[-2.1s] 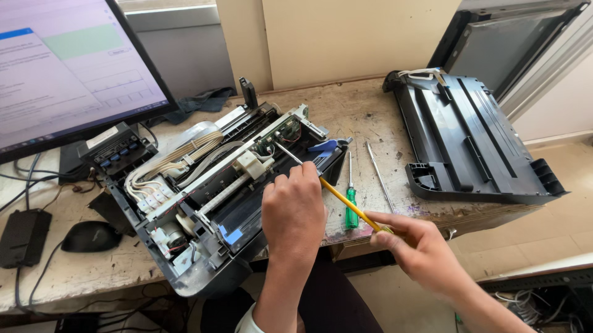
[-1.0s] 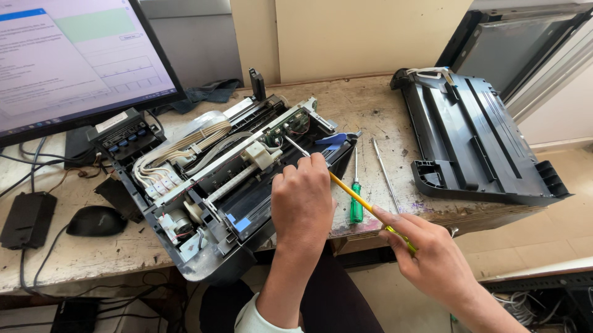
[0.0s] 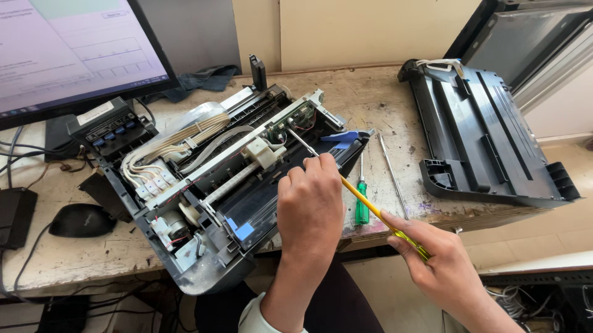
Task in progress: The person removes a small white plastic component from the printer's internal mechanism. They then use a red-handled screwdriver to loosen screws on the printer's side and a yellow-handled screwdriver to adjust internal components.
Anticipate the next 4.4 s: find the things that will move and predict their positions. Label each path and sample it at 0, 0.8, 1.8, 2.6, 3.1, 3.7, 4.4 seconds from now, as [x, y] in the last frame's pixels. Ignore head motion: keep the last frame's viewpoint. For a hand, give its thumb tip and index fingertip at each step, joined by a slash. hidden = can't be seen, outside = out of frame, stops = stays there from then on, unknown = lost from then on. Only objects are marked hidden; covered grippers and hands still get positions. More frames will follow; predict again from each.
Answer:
left hand: [323, 171]/[321, 176] [326, 174]/[324, 174] [326, 171]/[323, 175] [324, 173]/[321, 174] [326, 189]/[322, 174] [327, 182]/[322, 174] [324, 172]/[322, 175]
right hand: [391, 241]/[383, 211] [392, 241]/[384, 211] [396, 241]/[388, 215] [391, 234]/[399, 204] [396, 233]/[394, 214] stops

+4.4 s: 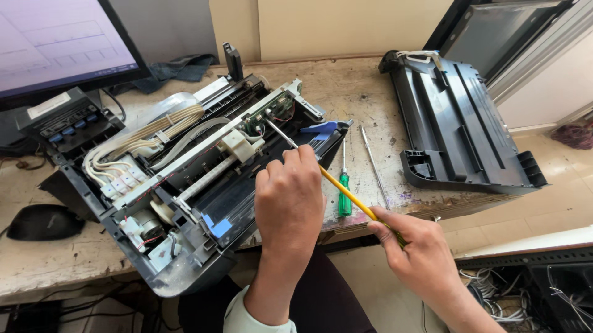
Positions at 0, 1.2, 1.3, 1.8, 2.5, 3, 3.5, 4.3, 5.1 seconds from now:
left hand: [304, 167]/[303, 170] [306, 170]/[303, 168] [306, 170]/[303, 168] [307, 166]/[303, 169] [308, 176]/[303, 166] [308, 179]/[301, 164] [304, 176]/[300, 164] [304, 167]/[301, 166] [305, 166]/[302, 166]

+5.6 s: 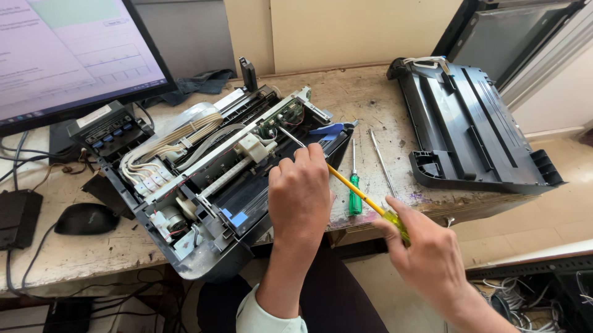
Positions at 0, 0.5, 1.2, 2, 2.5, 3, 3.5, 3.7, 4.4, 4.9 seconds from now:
left hand: [311, 166]/[310, 164] [312, 166]/[311, 165] [313, 165]/[309, 165] [314, 172]/[310, 165] [320, 182]/[312, 162] [313, 179]/[311, 164] [313, 176]/[313, 164] stops
right hand: [381, 223]/[388, 200] [385, 223]/[384, 209] [386, 221]/[385, 204] [379, 228]/[392, 199] [388, 228]/[389, 206] [394, 227]/[389, 207] [394, 229]/[390, 204] [388, 236]/[391, 206] [381, 221]/[380, 209] [383, 220]/[383, 207]

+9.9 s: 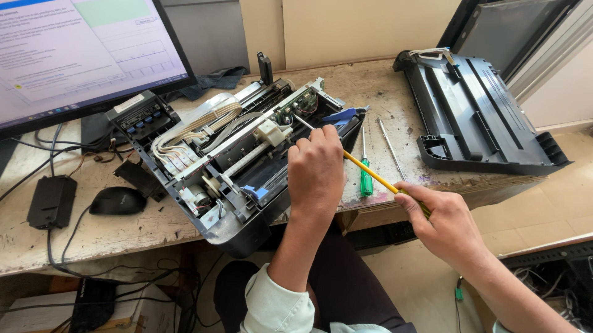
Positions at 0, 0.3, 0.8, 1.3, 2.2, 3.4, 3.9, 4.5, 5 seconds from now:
right hand: [400, 198]/[398, 184] [399, 203]/[393, 185] [399, 200]/[401, 184] [402, 195]/[403, 184] [398, 208]/[403, 184] [397, 200]/[390, 180] [415, 187]/[387, 198] [390, 215]/[395, 188] [398, 204]/[390, 195]

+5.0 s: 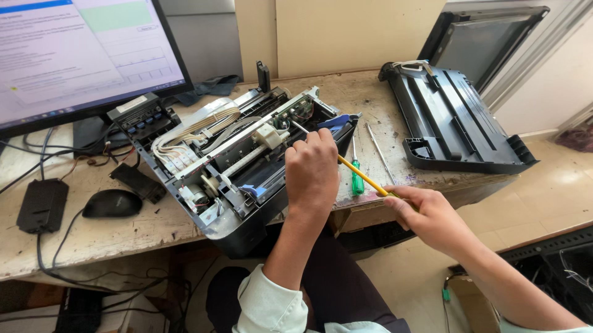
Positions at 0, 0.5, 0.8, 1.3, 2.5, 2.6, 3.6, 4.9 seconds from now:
long yellow-handled screwdriver: [356, 171] [355, 170] [356, 171] [361, 178] [371, 191] [368, 191] [375, 199] [378, 191]
left hand: [324, 153]/[319, 150] [322, 154]/[319, 150] [325, 156]/[321, 149] [325, 165]/[320, 150] [325, 162]/[321, 156] [327, 161]/[320, 154] [331, 162]/[325, 155] [321, 159]/[320, 151]
right hand: [389, 200]/[381, 192] [393, 209]/[385, 185] [390, 212]/[386, 187] [392, 217]/[388, 193] [408, 237]/[390, 236] [408, 243]/[392, 239] [390, 213]/[396, 234] [421, 233]/[413, 216]

